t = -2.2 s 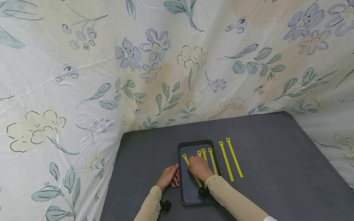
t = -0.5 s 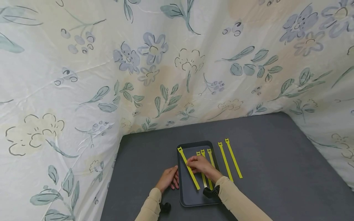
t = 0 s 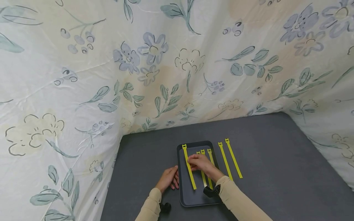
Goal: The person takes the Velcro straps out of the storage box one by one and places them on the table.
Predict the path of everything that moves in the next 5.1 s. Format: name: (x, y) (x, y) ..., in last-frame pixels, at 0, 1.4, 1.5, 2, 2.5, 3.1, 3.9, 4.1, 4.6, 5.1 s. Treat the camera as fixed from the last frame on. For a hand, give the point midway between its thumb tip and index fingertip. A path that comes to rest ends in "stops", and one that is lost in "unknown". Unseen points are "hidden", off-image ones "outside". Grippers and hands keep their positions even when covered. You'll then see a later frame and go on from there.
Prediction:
yellow Velcro strap: (189, 167) (187, 163) (187, 164) (191, 162) (194, 157) (204, 151) (214, 145) (218, 145) (228, 145) (236, 146)
right hand: (188, 161) (189, 158) (189, 158) (190, 155) (194, 151) (203, 143) (214, 138) (218, 137) (228, 138) (236, 139)

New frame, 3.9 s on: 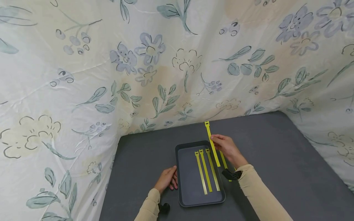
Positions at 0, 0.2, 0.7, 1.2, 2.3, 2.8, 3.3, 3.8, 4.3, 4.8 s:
yellow Velcro strap: (212, 144) (216, 144) (226, 145) (233, 146) (237, 153) stops
right hand: (212, 137) (216, 137) (225, 137) (234, 138) (239, 147) (237, 149) (237, 150) (238, 149) (238, 147) (226, 142)

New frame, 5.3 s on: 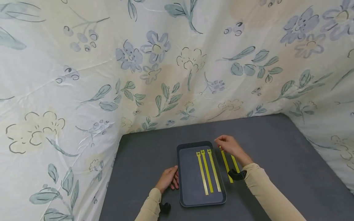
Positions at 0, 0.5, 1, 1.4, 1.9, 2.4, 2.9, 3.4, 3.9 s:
yellow Velcro strap: (202, 173) (202, 173) (202, 173) (202, 173) (202, 172) (203, 171) (205, 171) (203, 169) (197, 164)
right hand: (217, 141) (210, 147) (206, 153) (204, 161) (202, 169) (203, 169) (204, 169) (202, 167) (195, 160)

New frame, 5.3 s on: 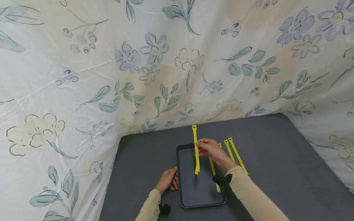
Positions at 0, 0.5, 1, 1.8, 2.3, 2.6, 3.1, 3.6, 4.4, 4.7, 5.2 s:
yellow Velcro strap: (196, 149) (199, 148) (202, 144) (199, 144) (195, 158) (196, 158) (203, 143) (210, 139) (220, 140) (225, 140) (233, 141)
yellow Velcro strap: (197, 166) (199, 165) (203, 159) (199, 160) (197, 173) (198, 171) (197, 170) (199, 175) stops
left hand: (179, 174) (178, 175) (179, 174) (177, 170) (197, 172) (204, 176) (204, 182) (203, 181) (175, 173) (180, 178) (181, 178)
right hand: (197, 144) (200, 143) (203, 139) (200, 140) (195, 153) (196, 153) (204, 139) (211, 134) (221, 135) (226, 135) (233, 136)

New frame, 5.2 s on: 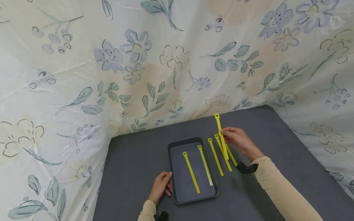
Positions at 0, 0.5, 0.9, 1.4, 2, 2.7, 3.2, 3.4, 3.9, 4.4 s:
yellow Velcro strap: (222, 137) (230, 141) (234, 143) (235, 146) (234, 147) stops
right hand: (222, 132) (231, 136) (234, 138) (236, 141) (235, 146) (235, 146) (235, 144) (235, 144) (226, 136) (205, 132)

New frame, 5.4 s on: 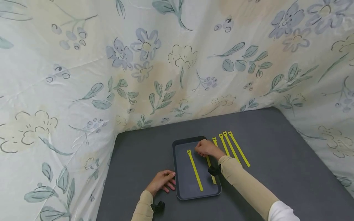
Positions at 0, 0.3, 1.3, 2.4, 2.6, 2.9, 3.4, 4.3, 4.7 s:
yellow Velcro strap: (195, 170) (195, 170) (195, 170) (198, 169) (197, 168) (199, 169) (196, 169) (194, 164) (194, 159)
right hand: (197, 152) (195, 162) (193, 161) (193, 163) (194, 163) (196, 163) (191, 159) (192, 153) (193, 150)

